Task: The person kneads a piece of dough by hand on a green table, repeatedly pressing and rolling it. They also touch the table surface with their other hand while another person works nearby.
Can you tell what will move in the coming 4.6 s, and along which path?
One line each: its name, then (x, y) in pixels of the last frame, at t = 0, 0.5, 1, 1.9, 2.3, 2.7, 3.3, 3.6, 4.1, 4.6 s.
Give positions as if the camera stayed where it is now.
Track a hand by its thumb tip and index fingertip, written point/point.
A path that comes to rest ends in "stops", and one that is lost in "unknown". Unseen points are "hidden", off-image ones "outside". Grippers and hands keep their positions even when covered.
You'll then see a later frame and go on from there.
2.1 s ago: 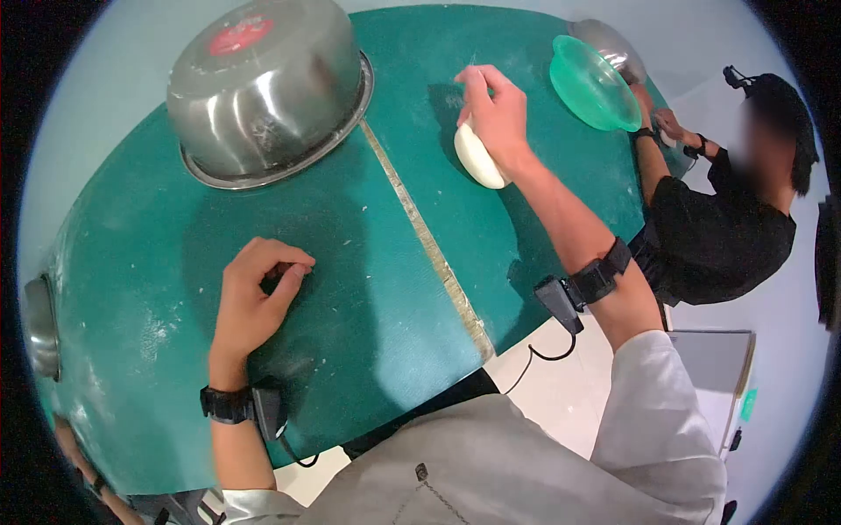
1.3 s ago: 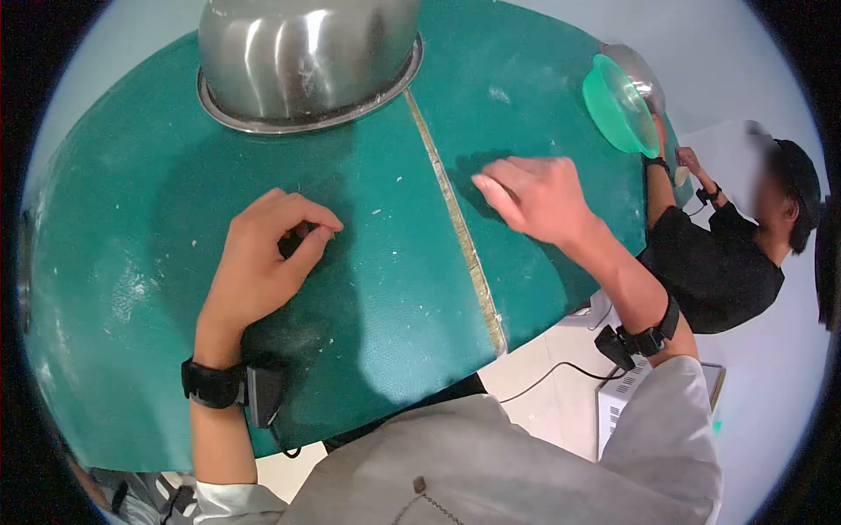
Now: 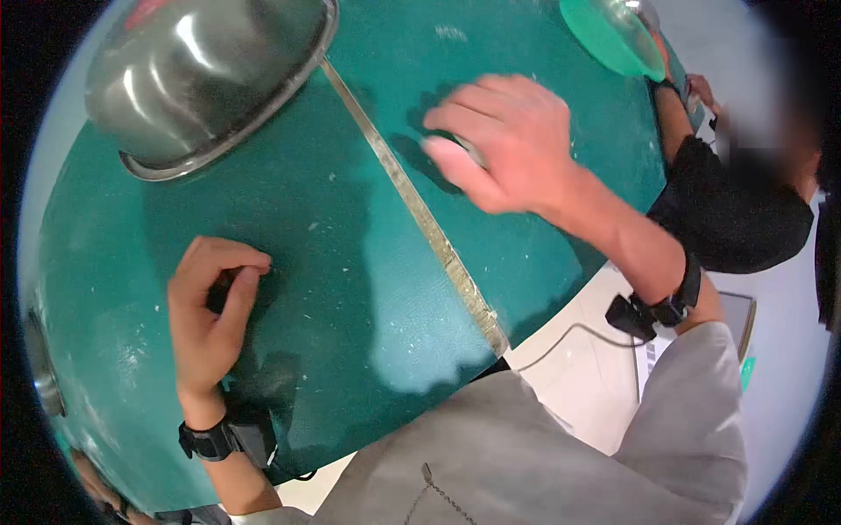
piece of white dough: (473, 152) (466, 97) (466, 136) (487, 87) (496, 119) (475, 108) (542, 150) (496, 182) (505, 88) (553, 146)
left hand: (249, 269)/(258, 262) (246, 267)/(255, 259) (248, 274)/(255, 264) (253, 270)/(259, 262) (253, 270)/(257, 259) (238, 259)/(244, 249) (244, 263)/(249, 252) (245, 263)/(253, 252) (247, 267)/(253, 257) (253, 272)/(259, 262)
right hand: (433, 145)/(440, 123) (433, 13)/(430, 32) (415, 126)/(452, 103) (505, 11)/(444, 35) (458, 76)/(475, 82) (379, 64)/(415, 70) (544, 103)/(532, 103) (464, 157)/(485, 172) (469, 6)/(457, 8) (585, 76)/(539, 99)

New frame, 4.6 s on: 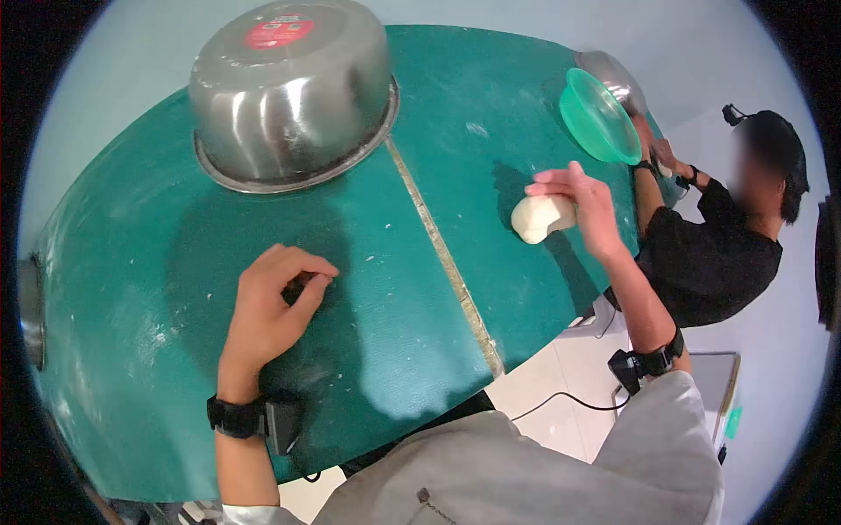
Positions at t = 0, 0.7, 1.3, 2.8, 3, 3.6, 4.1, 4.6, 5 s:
piece of white dough: (541, 217) (500, 160) (508, 193) (468, 144) (478, 146) (509, 216) (466, 185) (493, 227) (449, 187)
right hand: (566, 165)/(533, 182) (494, 94)/(484, 114) (512, 166)/(504, 167) (459, 82)/(459, 106) (456, 94)/(457, 102) (494, 171)/(497, 186) (437, 112)/(446, 126) (489, 184)/(476, 192) (416, 122)/(434, 153)

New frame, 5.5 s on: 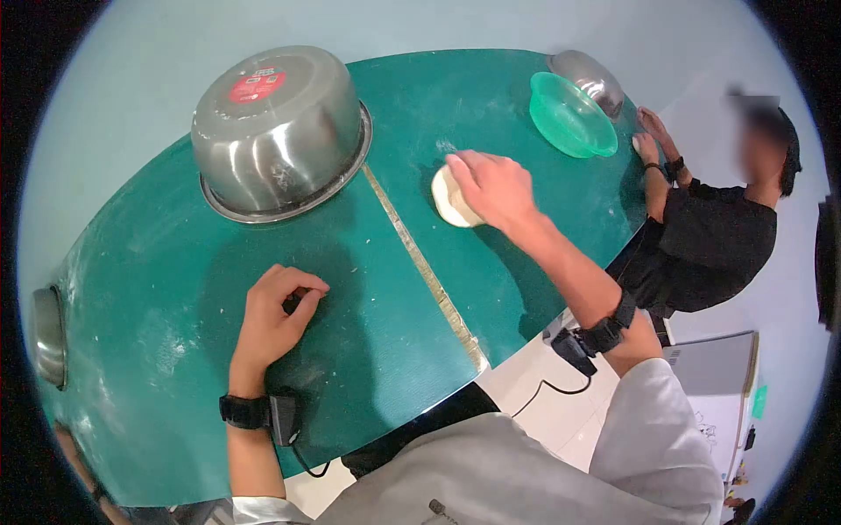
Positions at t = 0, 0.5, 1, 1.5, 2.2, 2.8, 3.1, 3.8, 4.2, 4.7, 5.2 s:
piece of white dough: (457, 197) (442, 216) (451, 182) (485, 205) (453, 167) (462, 196) (448, 174) (481, 175) (474, 178) (506, 222) (479, 185)
right hand: (456, 156)/(461, 168) (430, 212)/(428, 189) (413, 122)/(423, 132) (502, 192)/(490, 175) (430, 105)/(435, 126) (452, 185)/(448, 168) (412, 131)/(432, 146) (481, 155)/(483, 151) (449, 155)/(454, 158) (492, 205)/(500, 198) (449, 131)/(453, 143)

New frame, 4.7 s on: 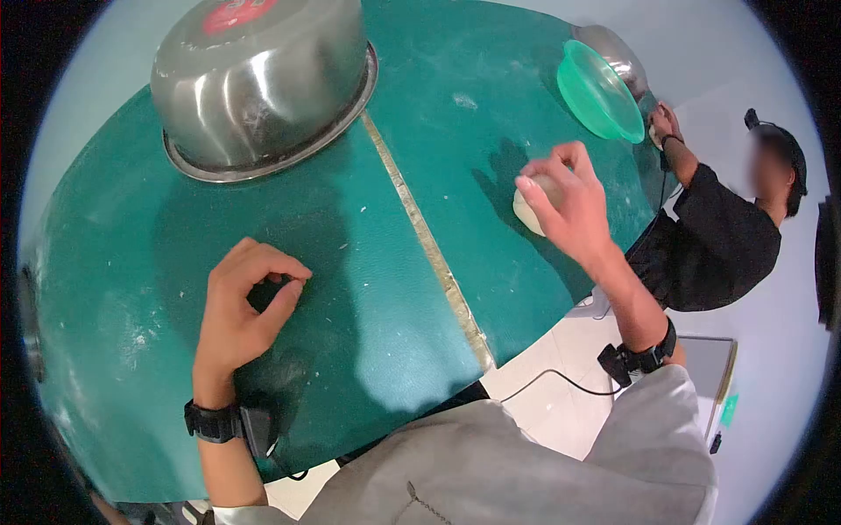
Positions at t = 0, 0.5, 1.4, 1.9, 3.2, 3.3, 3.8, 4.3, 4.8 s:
piece of white dough: (537, 205) (503, 152) (487, 167) (502, 135) (524, 130) (533, 136) (522, 153) (512, 109) (539, 182)
right hand: (524, 182)/(532, 174) (477, 83)/(477, 98) (470, 130)/(472, 143) (511, 80)/(498, 85) (543, 88)/(537, 75) (556, 111)/(551, 97) (525, 122)/(511, 132) (506, 59)/(504, 59) (571, 141)/(560, 133)

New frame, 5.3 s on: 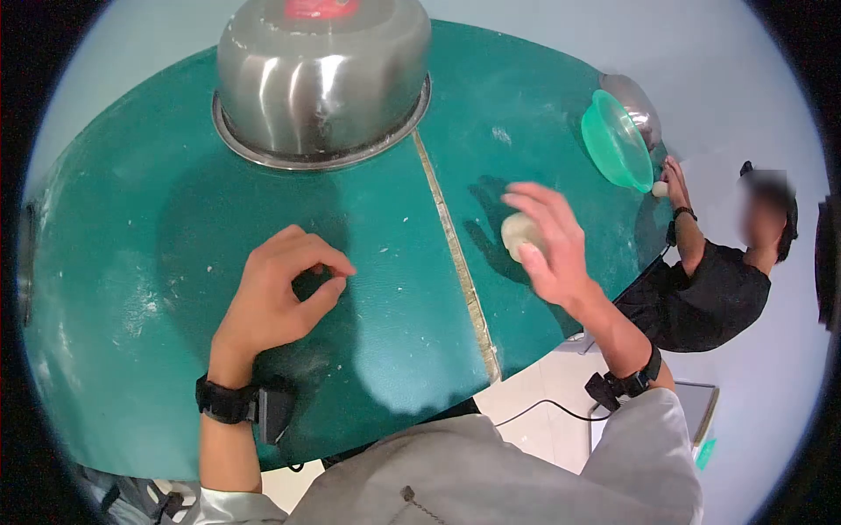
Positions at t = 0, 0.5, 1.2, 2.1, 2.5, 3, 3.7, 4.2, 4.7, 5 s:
piece of white dough: (523, 236) (522, 186) (500, 198) (507, 152) (510, 136) (526, 147) (524, 147) (523, 148) (539, 172) (518, 165)
right hand: (520, 223)/(522, 205) (528, 134)/(514, 140) (466, 150)/(474, 158) (484, 163)/(484, 152) (507, 59)/(490, 88) (538, 102)/(521, 119) (457, 187)/(470, 188) (536, 86)/(524, 97) (542, 138)/(533, 136) (484, 107)/(491, 128)

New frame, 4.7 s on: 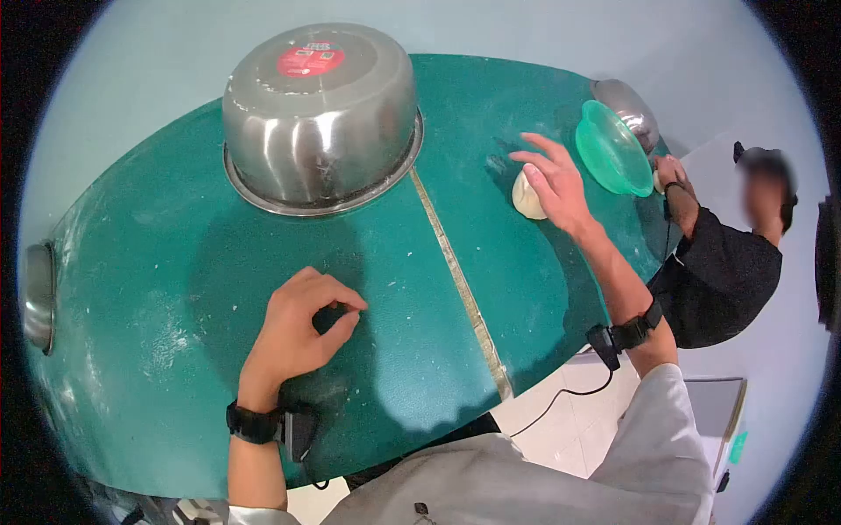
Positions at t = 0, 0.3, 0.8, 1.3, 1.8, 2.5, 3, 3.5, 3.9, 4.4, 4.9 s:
piece of white dough: (531, 194) (513, 190) (534, 190) (526, 223) (510, 184) (522, 218) (514, 176) (535, 214) (531, 197) (525, 179) (516, 173)
right hand: (529, 162)/(523, 160) (474, 138)/(484, 157) (533, 129)/(529, 147) (507, 179)/(509, 191) (486, 113)/(482, 138) (493, 197)/(504, 202) (513, 115)/(496, 140) (528, 182)/(529, 186) (455, 162)/(477, 180) (536, 129)/(521, 137) (500, 199)/(511, 193)

